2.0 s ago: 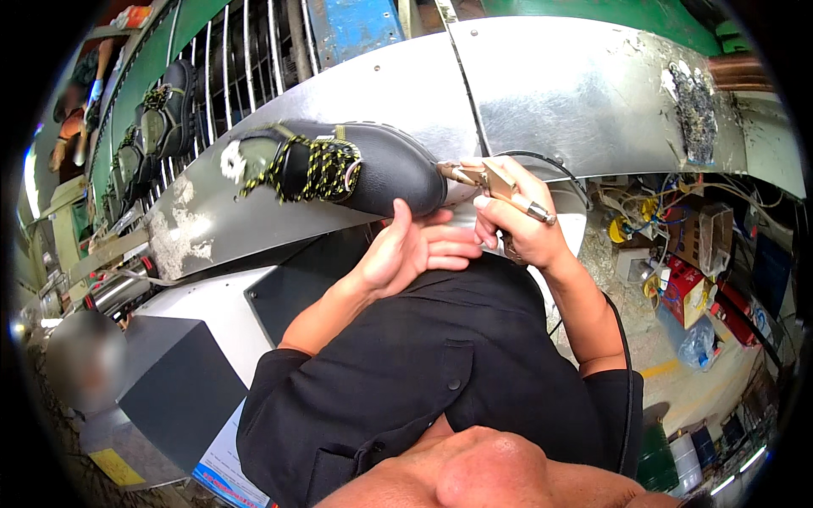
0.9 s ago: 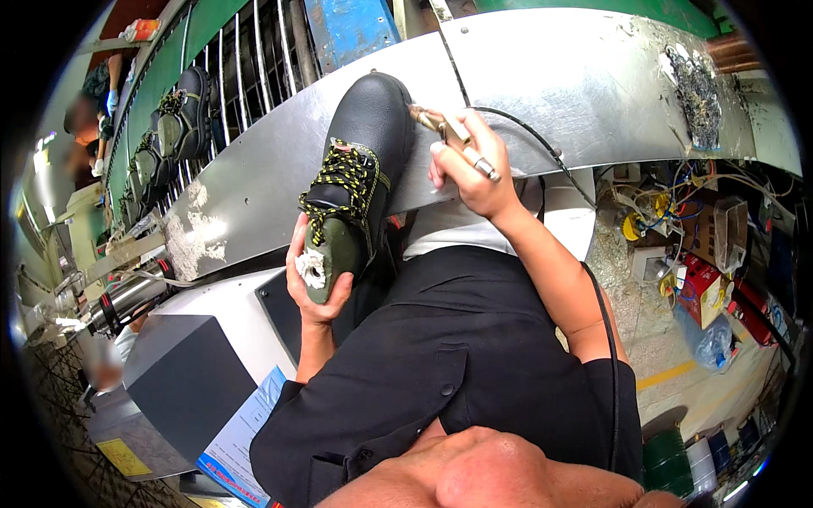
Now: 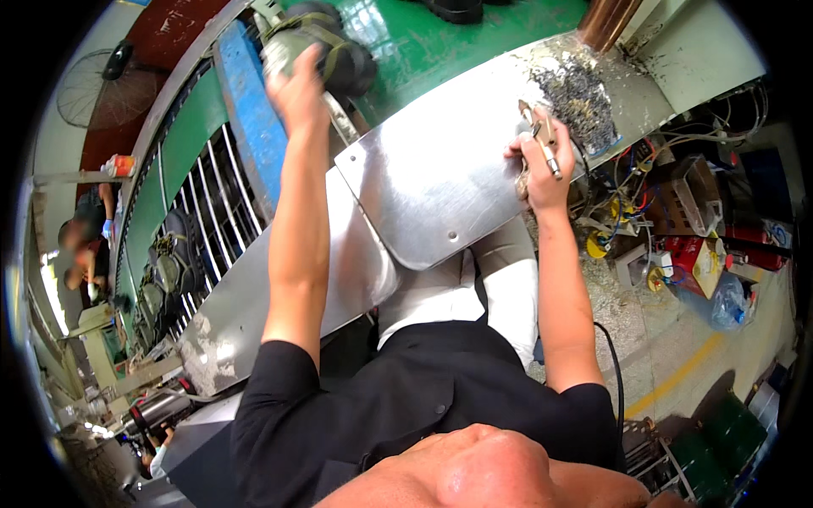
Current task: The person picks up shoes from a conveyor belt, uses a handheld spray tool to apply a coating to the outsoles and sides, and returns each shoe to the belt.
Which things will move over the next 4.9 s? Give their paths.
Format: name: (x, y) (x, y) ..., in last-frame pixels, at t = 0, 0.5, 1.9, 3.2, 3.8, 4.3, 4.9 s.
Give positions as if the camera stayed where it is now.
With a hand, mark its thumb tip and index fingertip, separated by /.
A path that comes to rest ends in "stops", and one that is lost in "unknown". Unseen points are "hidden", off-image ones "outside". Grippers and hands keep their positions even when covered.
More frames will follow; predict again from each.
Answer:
metal spray gun with hose: (540, 137) (546, 140) (550, 144) (391, 240) (359, 222) (379, 241) (350, 244)
black safety shoe with yellow laces: (318, 53) (387, 10) stops
black safety shoe with yellow laces: (179, 251) (179, 251) (273, 202) (270, 256) (271, 222) (279, 223) (287, 257)
left hand: (310, 53)/(299, 49) (379, 39)/(361, 23) (244, 258)/(231, 227) (221, 238)/(204, 176) (188, 196)/(199, 151) (184, 211)/(200, 187) (254, 324)/(271, 317)
right hand: (526, 140)/(529, 116) (533, 138)/(537, 116) (537, 139)/(545, 115) (375, 260)/(359, 207) (344, 233)/(335, 200) (371, 252)/(361, 228) (333, 249)/(331, 232)

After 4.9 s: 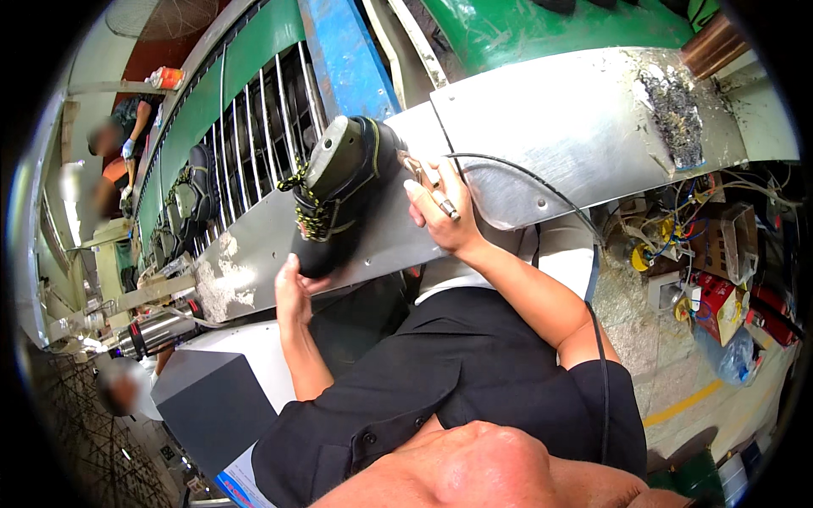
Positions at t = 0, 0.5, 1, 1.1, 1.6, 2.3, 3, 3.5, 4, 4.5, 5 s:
metal spray gun with hose: (429, 185) (444, 203) (503, 212) (494, 219) (478, 221) (442, 227) (616, 142) (616, 143) (636, 146) (643, 159) (638, 146)
black safety shoe with yellow laces: (340, 190) (364, 194) (370, 208) (370, 210) (370, 204) (359, 212) (361, 43) outside outside stops
black safety shoe with yellow laces: (194, 193) (194, 193) (194, 193) (194, 193) (194, 193) (194, 193) (194, 193) (194, 193) (194, 193) (203, 174) (220, 132)
left hand: (290, 255)/(310, 251) (364, 256)/(416, 262) (418, 201)/(490, 218) (417, 189)/(492, 199) (314, 357)/(300, 283) (339, 286)/(295, 256) (311, 72)/(319, 59) outside (273, 155)/(244, 156) (222, 175)/(207, 192) (223, 168)/(219, 155)
right hand: (411, 186)/(410, 169) (426, 212)/(416, 191) (486, 218)/(477, 194) (476, 222)/(472, 194) (459, 226)/(461, 193) (430, 234)/(429, 197) (605, 140)/(611, 128) (605, 140)/(614, 117) (620, 137)/(628, 111) (641, 139)/(649, 115) (627, 134)/(635, 109)

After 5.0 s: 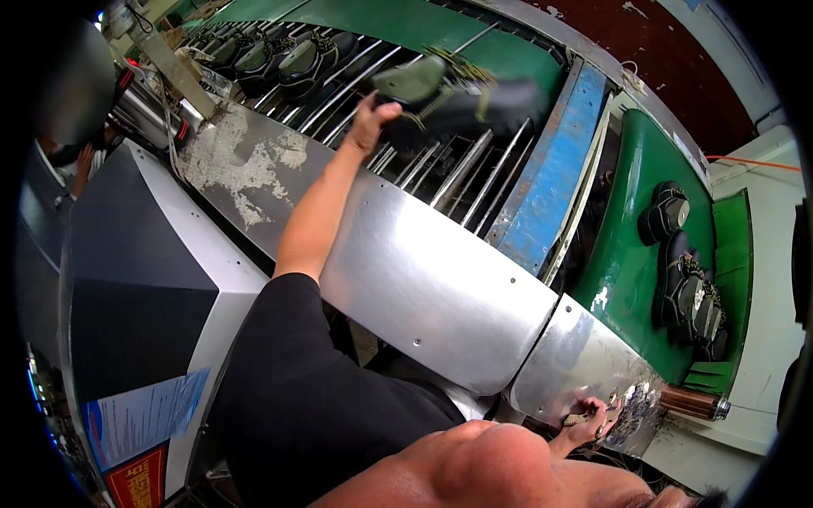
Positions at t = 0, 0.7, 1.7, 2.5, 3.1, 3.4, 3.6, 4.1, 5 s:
metal spray gun with hose: (600, 417) (601, 416) (573, 421) (543, 376) (522, 377) (526, 377) (526, 364) (509, 356) (514, 396)
black safety shoe with yellow laces: (451, 99) (513, 299) (568, 377) (534, 299) (499, 264) (471, 244) (447, 229) (426, 273) (482, 309)
left hand: (397, 110)/(402, 91) (560, 243)/(548, 237) (592, 355)/(626, 277) (590, 250)/(600, 196) (550, 187)/(554, 167) (477, 154)/(490, 155) (415, 167)/(424, 163) (356, 301)/(362, 302) (454, 360)/(457, 380)
right hand: (602, 408)/(616, 398) (603, 404)/(617, 394) (557, 419)/(592, 392) (533, 370)/(554, 350) (512, 377)/(528, 356) (519, 375)/(527, 354) (521, 361)/(527, 342) (503, 351)/(515, 333) (507, 394)/(507, 374)

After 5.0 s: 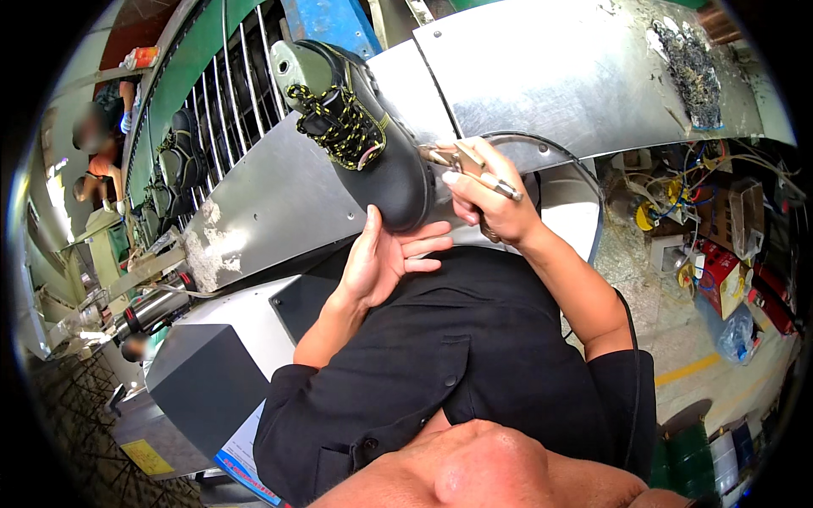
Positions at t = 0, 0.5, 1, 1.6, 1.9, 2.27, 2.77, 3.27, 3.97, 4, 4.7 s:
metal spray gun with hose: (473, 168) (509, 185) (485, 133) (456, 93) (455, 164) (531, 111) (610, 109) (446, 77) (459, 88) (459, 91) (475, 80)
black safety shoe with yellow laces: (360, 135) (366, 146) (352, 152) (363, 152) (361, 152) (362, 154) stops
left hand: (368, 201)/(429, 206) (426, 131)/(501, 150) (290, 263)/(228, 216) (370, 245)/(309, 192) (371, 246)/(308, 194) (373, 249)/(311, 196) (380, 255)/(317, 199) stops
right hand: (450, 176)/(439, 155) (487, 189)/(484, 155) (467, 136)/(458, 109) (433, 100)/(422, 80) (439, 170)/(433, 137) (510, 113)/(512, 76) (594, 97)/(602, 74) (423, 82)/(418, 61) (437, 90)/(429, 75) (437, 96)/(430, 80) (451, 92)/(456, 52)

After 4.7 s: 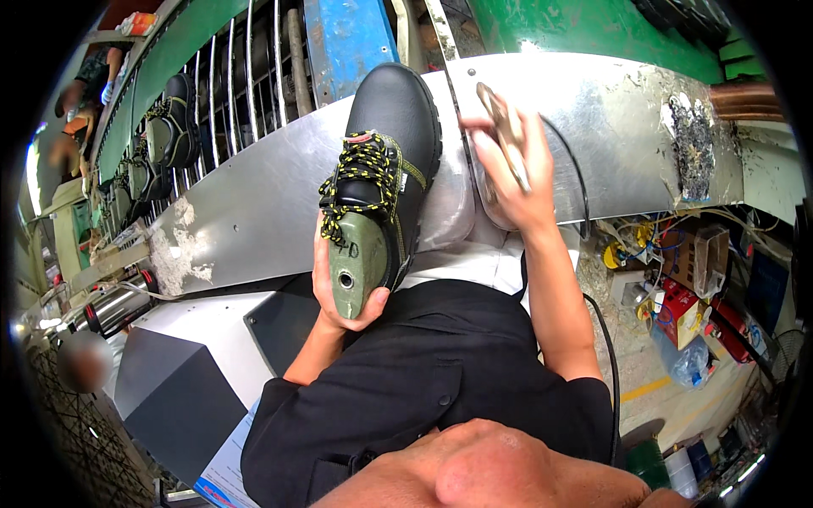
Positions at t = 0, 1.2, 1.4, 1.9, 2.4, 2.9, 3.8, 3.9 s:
metal spray gun with hose: (504, 135) (671, 176) (674, 178) (679, 175) (684, 179) (674, 171) (683, 178) (685, 181)
black safety shoe with yellow laces: (379, 188) outside outside outside stops
black safety shoe with yellow laces: (171, 123) (171, 123) (171, 123) (162, 121) (181, 113) (235, 62) (422, 187) (452, 265)
left hand: (381, 291)/(320, 222) outside outside (188, 120)/(162, 151) (182, 117)/(177, 136) (192, 117)/(207, 91) (327, 58)/outside (359, 143)/outside
right hand: (479, 143)/(490, 100) (661, 172)/(680, 152) (663, 169)/(681, 149) (668, 165)/(685, 148) (673, 166)/(689, 151) (663, 161)/(679, 144) (676, 161)/(692, 154) (682, 167)/(696, 159)

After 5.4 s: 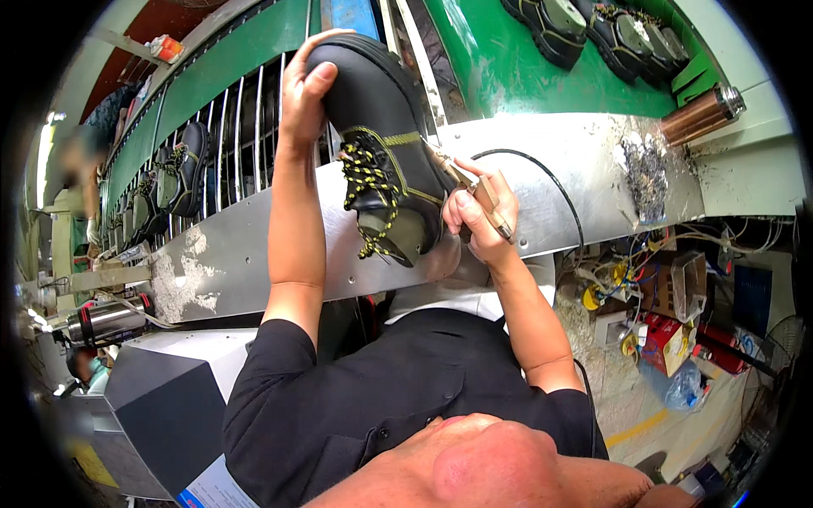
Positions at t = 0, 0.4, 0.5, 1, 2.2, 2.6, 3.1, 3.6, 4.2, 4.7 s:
metal spray gun with hose: (473, 190) (474, 223) (478, 228) (448, 207) (507, 269) (502, 273) (494, 209) (472, 233) (627, 212) (613, 216)
black safety shoe with yellow laces: (381, 150) (375, 159) (366, 164) (341, 187) (396, 222) (397, 227) (396, 230) (393, 232) (378, 133) (532, 17)
left hand: (331, 66)/(348, 35) (289, 72)/(311, 51) (274, 90)/(299, 75) (255, 224)/(265, 218) (428, 250)/(475, 274) (449, 213)/(500, 238) (353, 318)/(303, 249) (376, 317)/(337, 261) (300, 166)/(324, 147) (556, 18)/outside
right hand: (459, 196)/(454, 161) (460, 226)/(455, 197) (465, 227)/(458, 200) (431, 204)/(431, 190) (492, 268)/(484, 247) (490, 271)/(493, 246) (482, 207)/(478, 184) (457, 231)/(460, 205) (615, 201)/(625, 183) (604, 209)/(618, 192)

